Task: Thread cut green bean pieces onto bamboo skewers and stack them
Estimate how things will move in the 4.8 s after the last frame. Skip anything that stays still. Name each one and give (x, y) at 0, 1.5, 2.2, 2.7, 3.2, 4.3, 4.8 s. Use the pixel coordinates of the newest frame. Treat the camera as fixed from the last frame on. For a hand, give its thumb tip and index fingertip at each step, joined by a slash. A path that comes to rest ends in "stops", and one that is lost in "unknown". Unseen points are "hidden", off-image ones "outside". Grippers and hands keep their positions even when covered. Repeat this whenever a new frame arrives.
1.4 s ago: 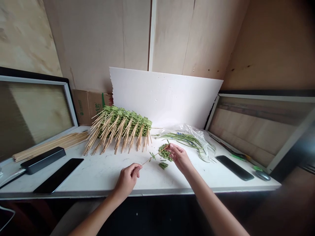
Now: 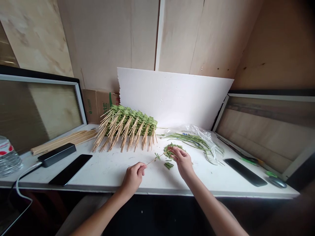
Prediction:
bamboo skewer: (157, 157) (153, 150) (159, 156) stops
cut green bean piece: (170, 148) (155, 148) (160, 154) (161, 155) stops
right hand: (174, 147)/(171, 148) (156, 157)/(154, 159) (178, 149)/(175, 148) (180, 148)/(177, 149) (179, 150)/(177, 147) (178, 149)/(175, 149) (176, 149)/(174, 150)

